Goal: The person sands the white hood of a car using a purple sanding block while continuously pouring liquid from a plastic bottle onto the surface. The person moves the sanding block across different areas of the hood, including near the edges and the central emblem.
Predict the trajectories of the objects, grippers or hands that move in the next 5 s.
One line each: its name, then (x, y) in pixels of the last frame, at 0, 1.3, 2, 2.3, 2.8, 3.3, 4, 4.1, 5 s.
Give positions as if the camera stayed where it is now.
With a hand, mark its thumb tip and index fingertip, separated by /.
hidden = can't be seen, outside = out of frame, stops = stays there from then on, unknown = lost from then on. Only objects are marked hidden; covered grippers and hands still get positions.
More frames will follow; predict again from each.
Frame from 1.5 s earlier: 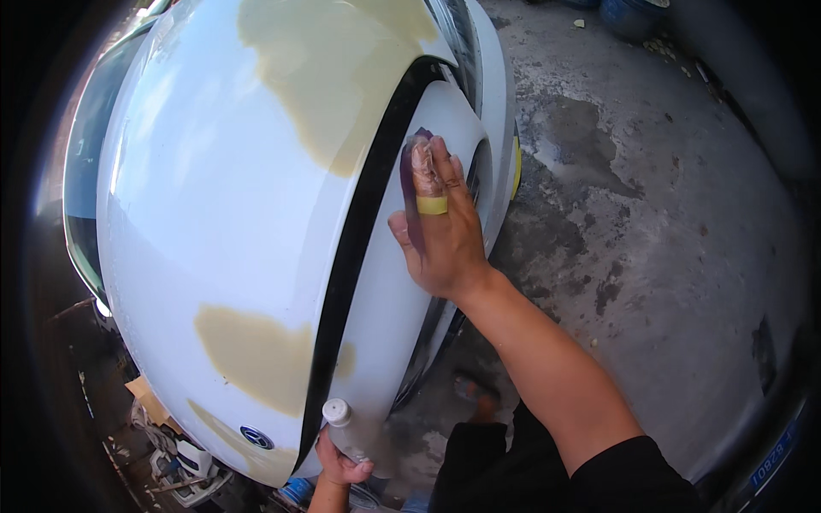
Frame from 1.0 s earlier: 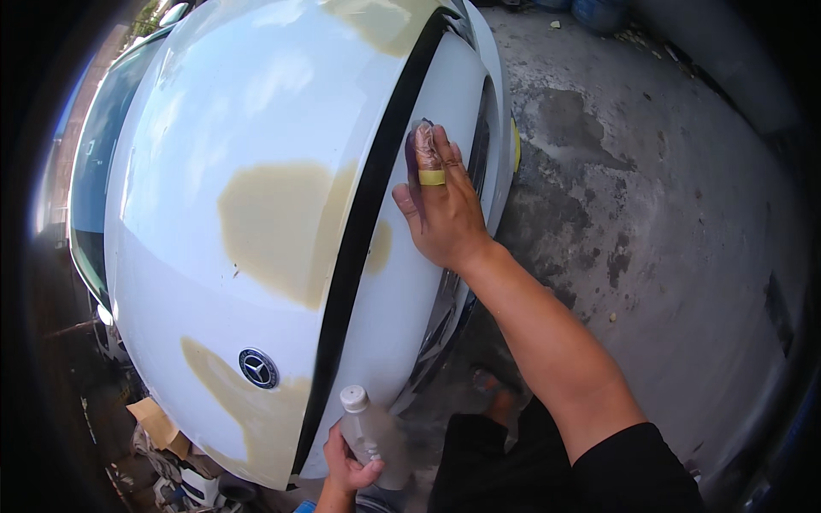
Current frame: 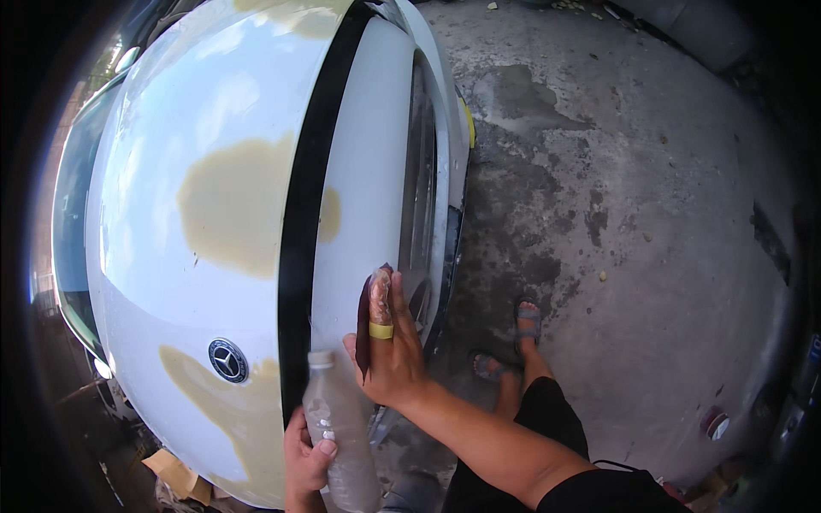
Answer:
purple sandpaper sheet: (364, 323) (377, 308) (359, 310) (349, 220) (354, 379) (325, 322) (314, 339) (329, 396) (340, 323)
clear plastic bottle with white cap: (340, 433) (347, 446) (345, 439) (348, 441) (347, 453) (342, 469) (338, 479) stops
left hand: (333, 443)/(324, 405) (344, 461)/(331, 414) (339, 458)/(328, 410) (342, 459)/(332, 412) (341, 469)/(335, 425) (339, 482)/(331, 441) (334, 493)/(328, 455) stops
right hand: (349, 320)/(384, 264) (358, 301)/(399, 247) (356, 318)/(361, 262) (352, 257)/(361, 193) (359, 363)/(334, 323) (339, 338)/(314, 292) (335, 359)/(313, 315) (339, 377)/(314, 341) (352, 340)/(339, 295)

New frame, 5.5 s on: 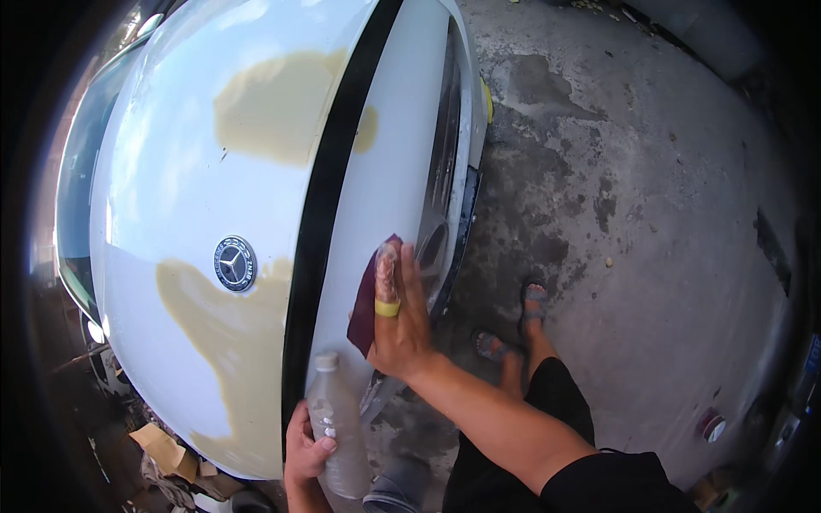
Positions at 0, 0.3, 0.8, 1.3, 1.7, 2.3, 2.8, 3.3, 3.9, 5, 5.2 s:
purple sandpaper sheet: (366, 301) (357, 284) (367, 359) (363, 335) (372, 317) (352, 247) (374, 246) (371, 159) (397, 24) (377, 83) (385, 134)
clear plastic bottle with white cap: (339, 427) (331, 426) (333, 433) (329, 435) (337, 432) (342, 415) (350, 397) (356, 362) (366, 332) (359, 323) (359, 324)
left hand: (332, 440)/(323, 396) (327, 440)/(314, 395) (330, 448)/(317, 402) (326, 451)/(313, 404) (331, 449)/(321, 402) (330, 431)/(328, 385) (338, 411)/(338, 367) (346, 372)/(345, 334) (354, 344)/(351, 309) (342, 338)/(339, 306) (341, 337)/(342, 308)
right hand: (363, 311)/(387, 251) (357, 312)/(387, 254) (351, 354)/(387, 307) (363, 339)/(386, 286) (377, 309)/(389, 254) (367, 259)/(347, 204) (382, 225)/(356, 175) (380, 153)/(360, 103) (387, 68)/(397, 17) (387, 101)/(384, 48) (397, 130)/(388, 75)

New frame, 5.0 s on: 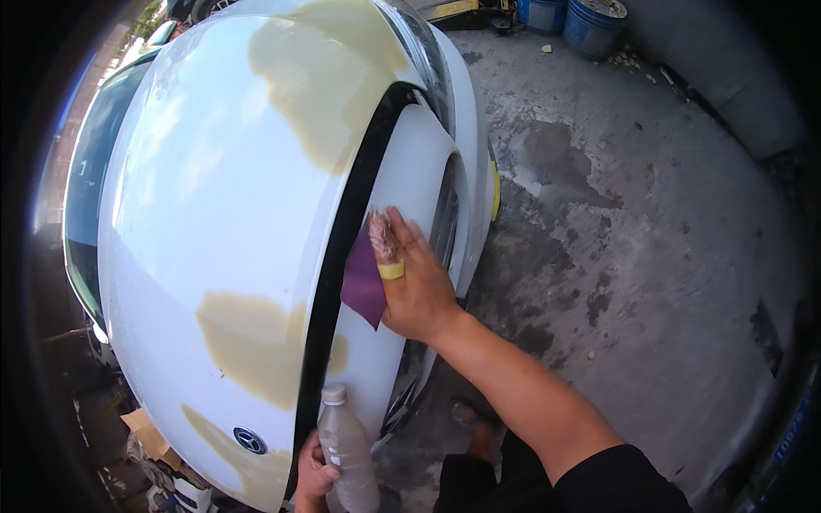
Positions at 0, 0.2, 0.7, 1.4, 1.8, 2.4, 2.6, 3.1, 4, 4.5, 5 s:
purple sandpaper sheet: (363, 276) (368, 341) (354, 286) (374, 310) (369, 345) (409, 171) (385, 286) (382, 351) (457, 404) (512, 330) (504, 347)
clear plastic bottle with white cap: (348, 451) (347, 452) (348, 453) (348, 452) (349, 452) (345, 450) (344, 450) (343, 450) (448, 437) (483, 368) (486, 376)
right hand: (373, 290)/(371, 233) (381, 323)/(374, 272) (375, 293)/(374, 233) (378, 307)/(376, 253) (372, 321)/(367, 271) (394, 209)/(413, 160) (370, 290)/(395, 230) (368, 361)/(392, 311) (435, 428)/(456, 353) (480, 351)/(520, 271) (483, 362)/(514, 294)

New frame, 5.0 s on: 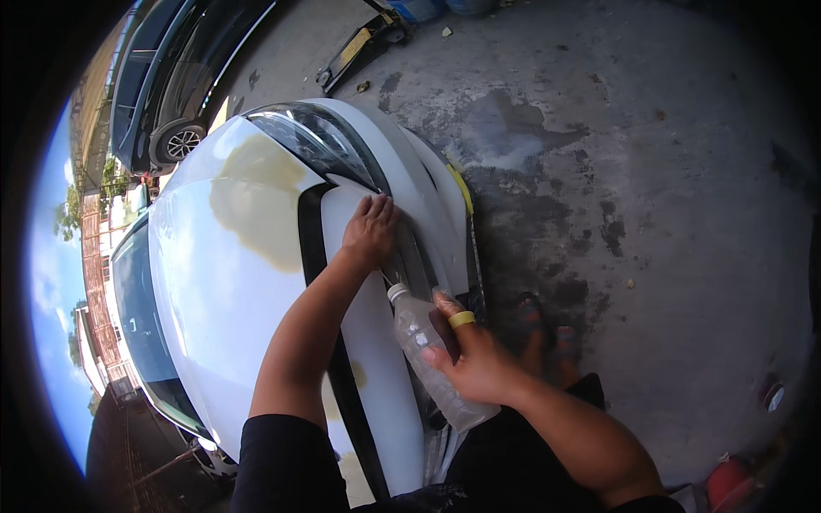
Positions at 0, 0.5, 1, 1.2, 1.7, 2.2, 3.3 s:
purple sandpaper sheet: (444, 333) (445, 371) (464, 443) (470, 453) (481, 457) (476, 494) (461, 505)
clear plastic bottle with white cap: (437, 358) (439, 393) (465, 463) (469, 474) (467, 475) (465, 506) outside
left hand: (396, 238)/(392, 209) (376, 227)/(346, 198) (410, 405)/(377, 386) (415, 396)/(377, 379) (419, 376)/(378, 358) (428, 454)/(396, 444) (448, 509)/(444, 508)
right hand: (427, 349)/(441, 292) (429, 389)/(437, 330) (453, 460)/(451, 412) (457, 470)/(456, 422) (462, 476)/(465, 434) (460, 507)/(466, 474) outside/(453, 487)

